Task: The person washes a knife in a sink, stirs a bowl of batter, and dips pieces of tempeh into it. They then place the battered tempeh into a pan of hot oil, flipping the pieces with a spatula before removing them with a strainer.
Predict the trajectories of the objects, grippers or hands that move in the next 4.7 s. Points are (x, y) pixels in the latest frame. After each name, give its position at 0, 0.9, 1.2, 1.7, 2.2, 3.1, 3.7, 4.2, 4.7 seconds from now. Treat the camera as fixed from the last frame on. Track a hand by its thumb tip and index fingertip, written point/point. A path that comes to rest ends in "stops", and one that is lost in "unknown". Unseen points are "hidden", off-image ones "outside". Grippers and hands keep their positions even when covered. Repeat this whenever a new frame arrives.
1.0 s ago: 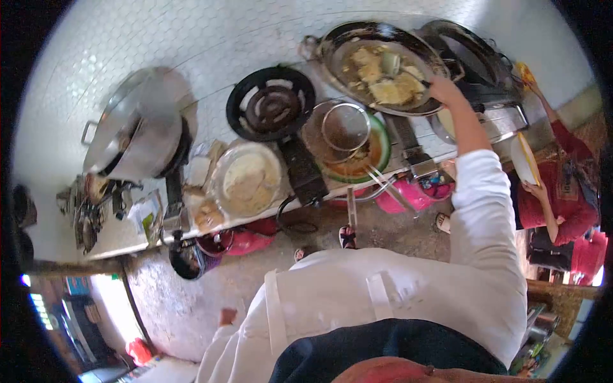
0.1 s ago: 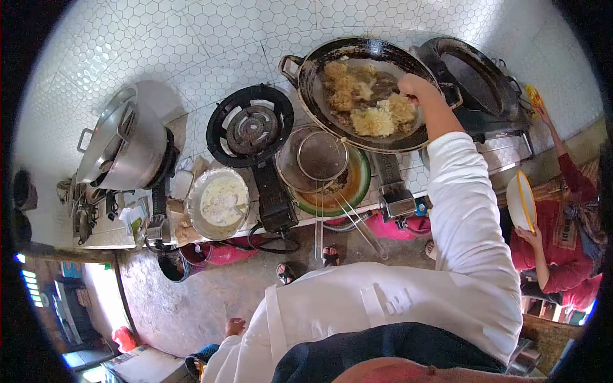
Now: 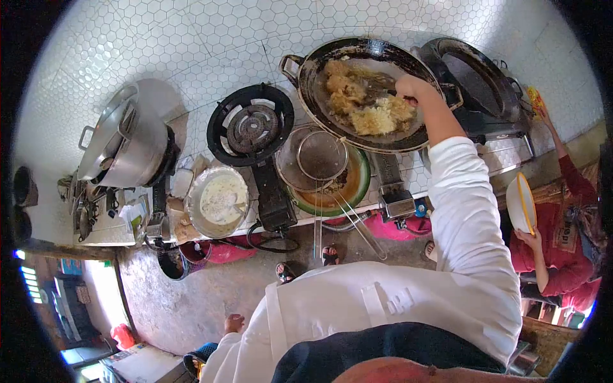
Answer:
metal spatula with dark handle: (395, 92) (417, 123) (412, 114) (395, 103) (374, 87) (368, 97) (363, 96) (404, 114) (389, 124)
small browned tempeh fritter: (337, 70) (337, 70) (337, 70) (337, 70) (334, 67) (332, 90) stops
large golden tempeh fritter: (345, 93) (345, 93) (345, 93) (353, 104) (349, 99) (349, 112) stops
pale battered tempeh piece: (397, 108) (389, 93) (380, 82) (373, 79) (355, 79) stops
pale battered tempeh piece: (372, 120) (372, 120) (379, 116) (388, 111) (362, 91) stops
left hand: (244, 318)/(243, 316) (239, 293)/(239, 291) (234, 287)/(233, 284) (233, 291)/(230, 288) (235, 293)/(235, 291) (233, 288)/(235, 287) (234, 290)/(233, 288) (236, 284)/(234, 281) (239, 286)/(240, 285)
right hand: (402, 94)/(404, 99) (446, 138)/(444, 132) (440, 139)/(439, 133) (415, 108)/(418, 108) (392, 90)/(396, 94) (395, 112)/(402, 113) (387, 110)/(390, 108) (418, 114)/(424, 114) (415, 128)/(416, 124)

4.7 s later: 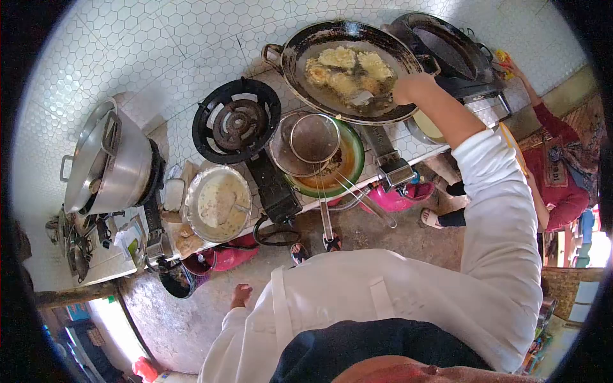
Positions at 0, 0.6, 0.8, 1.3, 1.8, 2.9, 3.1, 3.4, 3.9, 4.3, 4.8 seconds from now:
metal spatula with dark handle: (380, 97) (395, 77) (399, 79) (387, 72) (379, 81) (358, 71) (360, 74) (357, 88) (379, 69) (399, 68) (403, 89)
small wire mesh strainer: (315, 141) (315, 141) (315, 141) (315, 141) (315, 141) (278, 159) (256, 132) (268, 88) (320, 69) (320, 68) (306, 60)
small browned tempeh fritter: (318, 73) (318, 73) (318, 73) (318, 73) (318, 73) (318, 73) (318, 73) (320, 85) (341, 62) (323, 66) (308, 58)
large golden tempeh fritter: (347, 86) (360, 93) stops
left hand: (252, 288)/(253, 288) (253, 288)/(250, 285) (255, 290)/(252, 287) (261, 288)/(258, 287) (304, 247)/(303, 250) (276, 264)/(279, 266) (261, 249)/(265, 247) (263, 190)/(268, 191) (301, 132)/(298, 135) (294, 127)/(297, 130) (281, 123)/(279, 132)
right hand: (406, 96)/(405, 94) (419, 84)/(421, 81) (426, 87)/(426, 85) (412, 80)/(412, 78) (414, 93)/(413, 84) (367, 74)/(370, 78) (367, 79)/(371, 87) (383, 87)/(386, 91) (410, 82)/(408, 81) (418, 93)/(415, 78) (429, 104)/(428, 101)

